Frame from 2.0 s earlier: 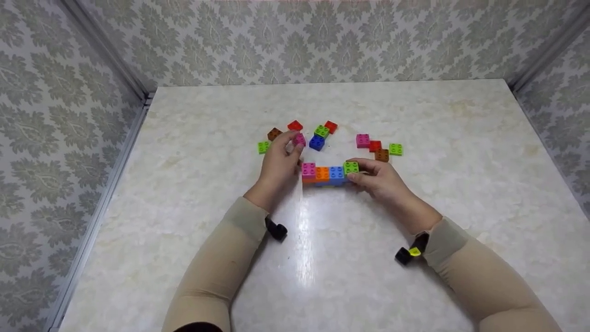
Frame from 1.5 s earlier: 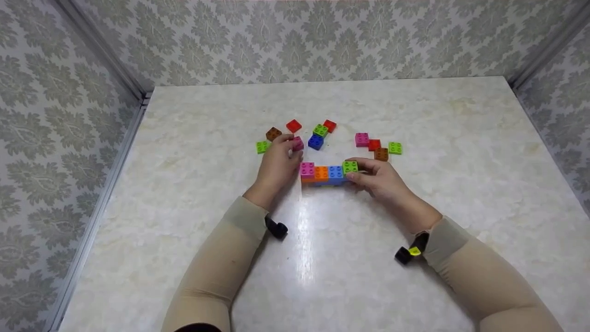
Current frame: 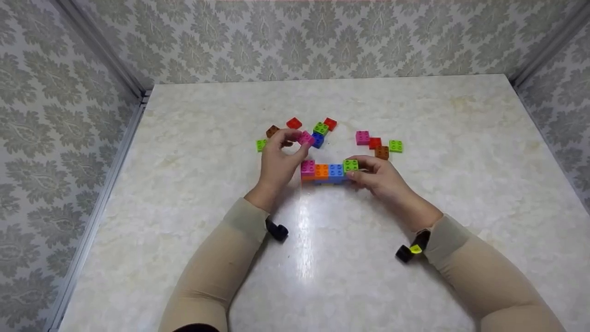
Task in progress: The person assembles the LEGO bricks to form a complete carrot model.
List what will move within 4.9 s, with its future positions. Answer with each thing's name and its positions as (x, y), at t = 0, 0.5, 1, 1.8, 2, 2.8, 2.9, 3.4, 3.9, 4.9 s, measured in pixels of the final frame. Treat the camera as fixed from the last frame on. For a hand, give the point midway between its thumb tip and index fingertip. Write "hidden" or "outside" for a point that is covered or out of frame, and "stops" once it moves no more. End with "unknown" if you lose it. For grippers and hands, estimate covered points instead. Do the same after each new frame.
pink square brick: (306, 139) (320, 154) (322, 164) stops
left hand: (303, 137) (318, 152) (321, 163) stops
right hand: (341, 166) (342, 166) (342, 166) (341, 166) (341, 166) (343, 164) (348, 160) (389, 137) (379, 144) (374, 148)

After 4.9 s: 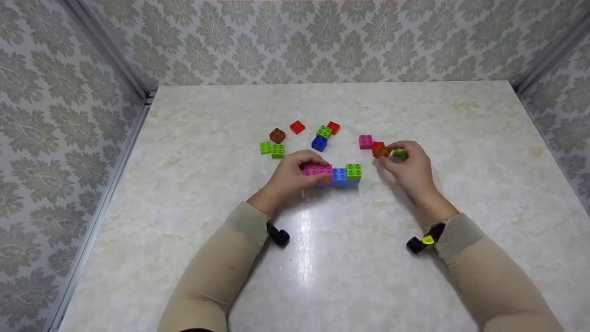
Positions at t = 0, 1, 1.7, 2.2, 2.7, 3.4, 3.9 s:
brown square brick: (383, 152) (345, 153) (340, 166) stops
right hand: (377, 152) (338, 151) (333, 165) (331, 169) stops

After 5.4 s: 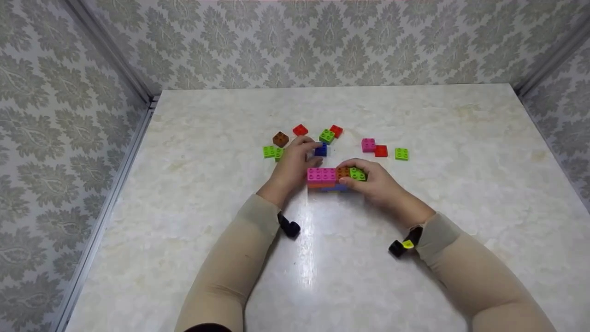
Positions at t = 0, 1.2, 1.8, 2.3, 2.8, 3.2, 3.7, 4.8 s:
dark blue square brick: (321, 149) (315, 148) (318, 161) (320, 166) stops
left hand: (318, 150) (310, 144) (315, 156) (318, 159) (320, 162) stops
right hand: (333, 173) (333, 173) (332, 173) (333, 173) (332, 172) (333, 173) (333, 174) (346, 159)

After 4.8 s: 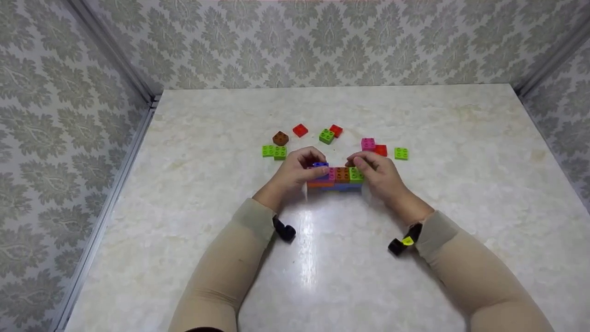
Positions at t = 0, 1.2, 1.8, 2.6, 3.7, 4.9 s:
pink square brick: (368, 144) (368, 152) (364, 152) (359, 158) (351, 168) (351, 169)
right hand: (345, 158) (364, 153) (358, 149) (352, 156) (345, 167) (343, 167)

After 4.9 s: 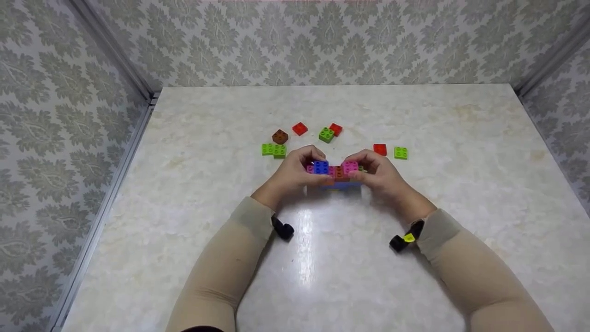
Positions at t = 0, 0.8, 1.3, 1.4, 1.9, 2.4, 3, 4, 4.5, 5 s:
brown square brick: (279, 136) (279, 136) (279, 136) (279, 136) (279, 136) (280, 136) (280, 137) (328, 144) (335, 161) (336, 164)
left hand: (322, 169) (322, 169) (321, 164) (313, 154) (280, 132) (279, 135) (278, 136) (325, 142) (335, 161) (336, 163)

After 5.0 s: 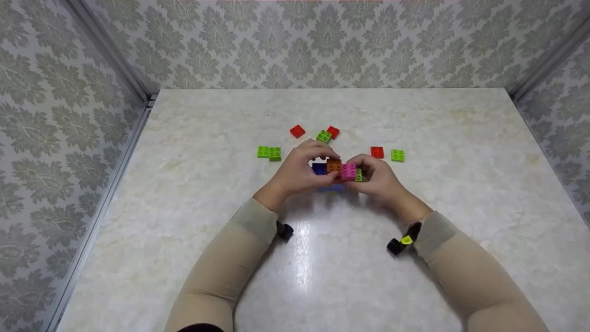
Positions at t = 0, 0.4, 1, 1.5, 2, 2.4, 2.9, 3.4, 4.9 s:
lime green square brick: (275, 154) (275, 154) (275, 154) (275, 154) (275, 154) (275, 154) (275, 154) (275, 154) (301, 149)
left hand: (334, 166) (333, 166) (335, 170) (333, 169) (332, 168) (332, 169) (331, 169) (284, 144) (301, 147)

